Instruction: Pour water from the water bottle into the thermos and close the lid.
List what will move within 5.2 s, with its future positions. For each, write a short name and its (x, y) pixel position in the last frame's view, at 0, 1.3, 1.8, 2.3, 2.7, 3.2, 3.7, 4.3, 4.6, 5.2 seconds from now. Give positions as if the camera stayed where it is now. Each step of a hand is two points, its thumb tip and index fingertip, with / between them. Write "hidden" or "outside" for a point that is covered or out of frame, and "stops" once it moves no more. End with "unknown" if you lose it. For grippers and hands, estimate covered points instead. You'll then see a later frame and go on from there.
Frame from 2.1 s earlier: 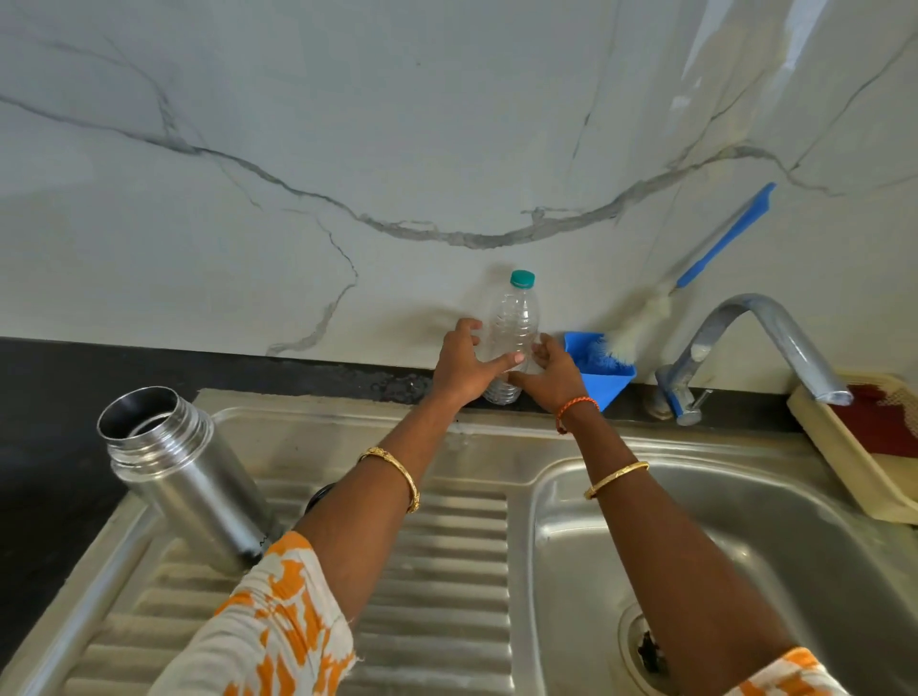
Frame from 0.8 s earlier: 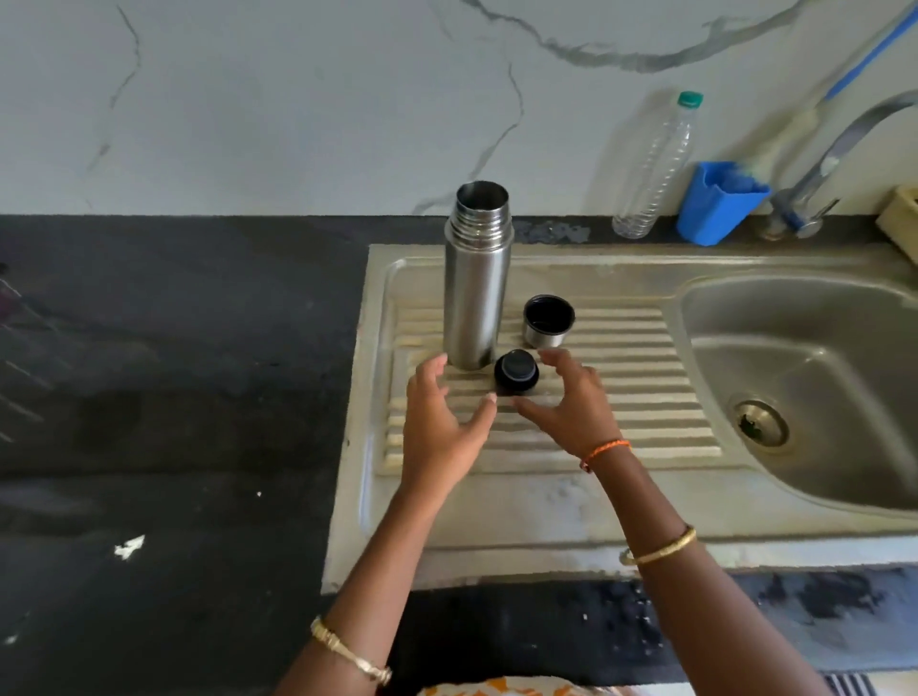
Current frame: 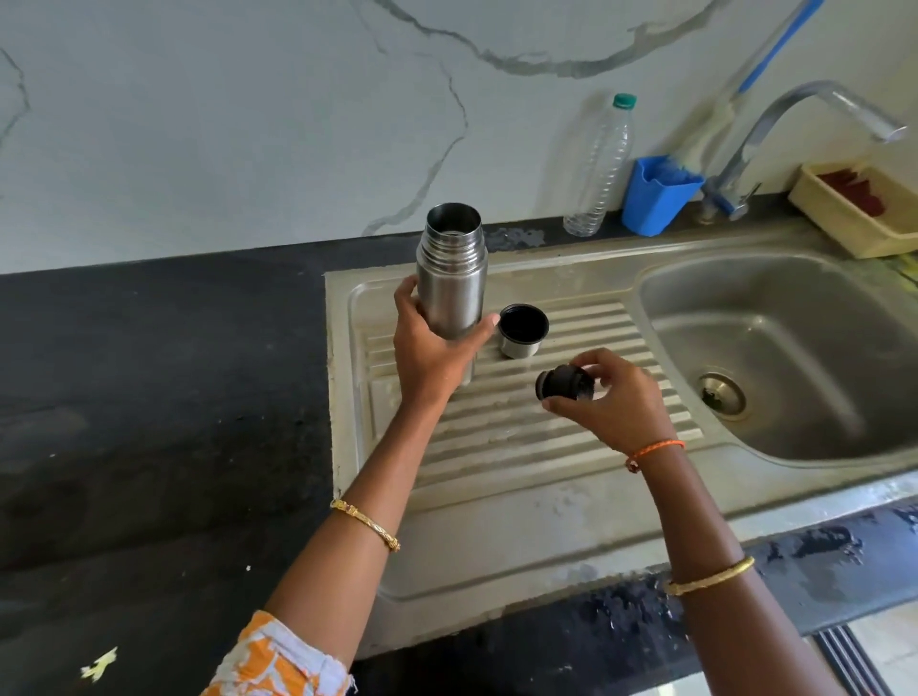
steel thermos body: (452, 294) (563, 414) (557, 416) (552, 419) (550, 419) (551, 420) (551, 420) (545, 419) (541, 402) (523, 390)
black thermos stopper: (565, 385) (606, 342) (590, 338) (584, 341) (580, 343) (574, 334) (578, 336) (571, 337) (568, 299) (534, 294)
left hand: (497, 318)/(424, 277) (613, 435)/(559, 387) (606, 434)/(555, 392) (605, 438)/(547, 390) (602, 436)/(539, 375) (600, 440)/(544, 388) (603, 438)/(547, 386) (589, 450)/(548, 383) (579, 423)/(548, 369) (569, 403)/(527, 356)
right hand: (544, 400)/(566, 366) (631, 359)/(596, 272) (600, 390)/(588, 307) (559, 425)/(560, 282) (528, 415)/(589, 265) (599, 369)/(642, 282) (565, 391)/(604, 269) (544, 389)/(532, 274) (511, 340)/(518, 304) (591, 225)/(554, 233)

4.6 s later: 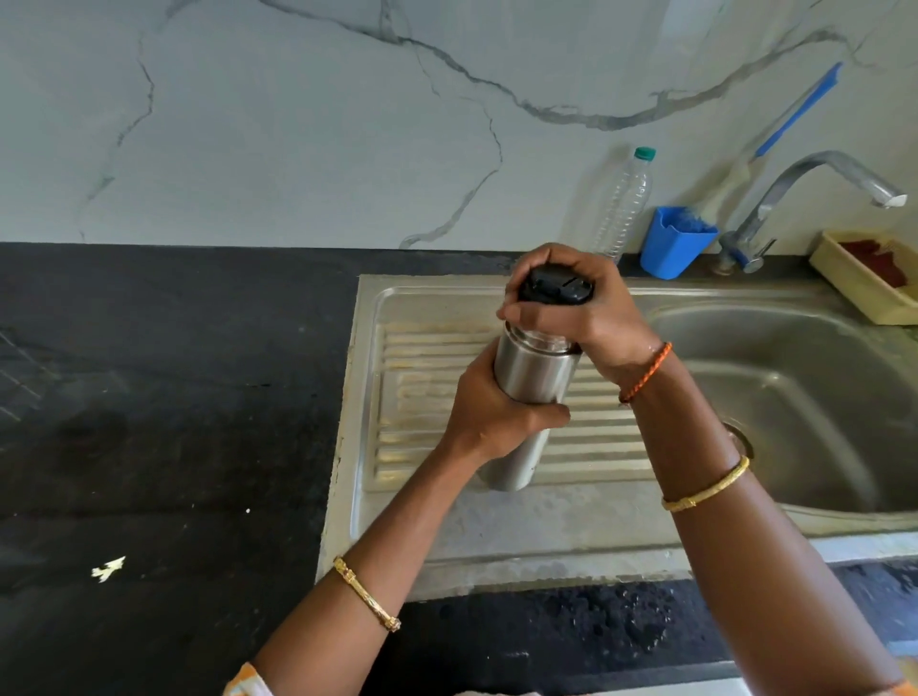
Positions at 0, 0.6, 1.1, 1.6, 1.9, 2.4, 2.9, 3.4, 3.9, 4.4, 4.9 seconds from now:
steel thermos body: (529, 392) (515, 380) (483, 386) (511, 393) (558, 403) (646, 432) (666, 441) (672, 443) (669, 442) stops
black thermos stopper: (555, 290) (535, 296) (489, 308) (513, 310) (564, 318) (653, 347) hidden hidden hidden hidden hidden
steel thermos cup lid: (520, 338) (528, 340) (533, 341) (598, 350) (656, 348) (803, 313) (737, 362) (740, 374) (734, 371) (741, 367) (767, 372)
left hand: (562, 415)/(539, 363) (555, 396)/(522, 350) (523, 404)/(495, 360) (556, 407)/(521, 364) (603, 417)/(568, 374) (694, 446)/(648, 392) (709, 451)/(670, 405) (721, 452)/(672, 401) (716, 454)/(667, 402) stops
right hand: (501, 318)/(511, 288) (579, 229)/(554, 242) (519, 369)/(535, 352) (579, 324)/(588, 354) (630, 344)/(652, 335) (775, 350)/(775, 274) (733, 401)/(699, 315) (745, 414)/(699, 329) (734, 412)/(693, 335) (733, 400)/(688, 337) (772, 412)/(696, 319)

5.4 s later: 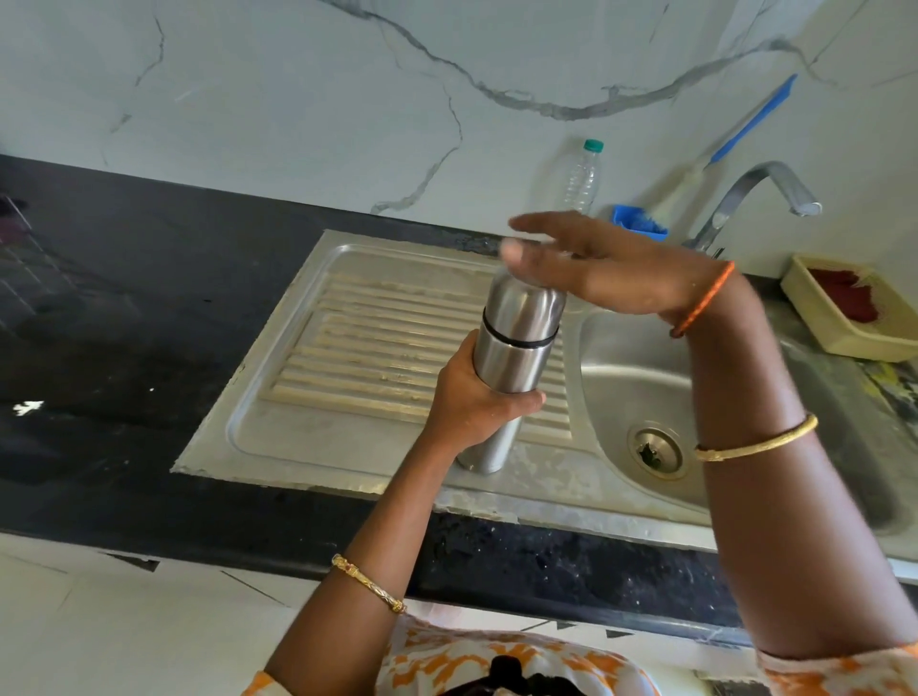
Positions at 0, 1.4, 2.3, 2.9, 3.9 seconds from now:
steel thermos body: (503, 383) (503, 384) (547, 340) (552, 316) (480, 257)
steel thermos cup lid: (525, 303) (522, 307) (620, 210) (609, 199) (492, 194)
left hand: (541, 400)/(512, 349) (541, 399)/(512, 348) (593, 352)/(594, 316) (599, 323)/(587, 285) (508, 264)/(485, 227)
right hand: (501, 251)/(497, 256) (507, 295)/(532, 254) (579, 237)/(557, 181) (573, 194)/(580, 179) (460, 287)/(472, 253)

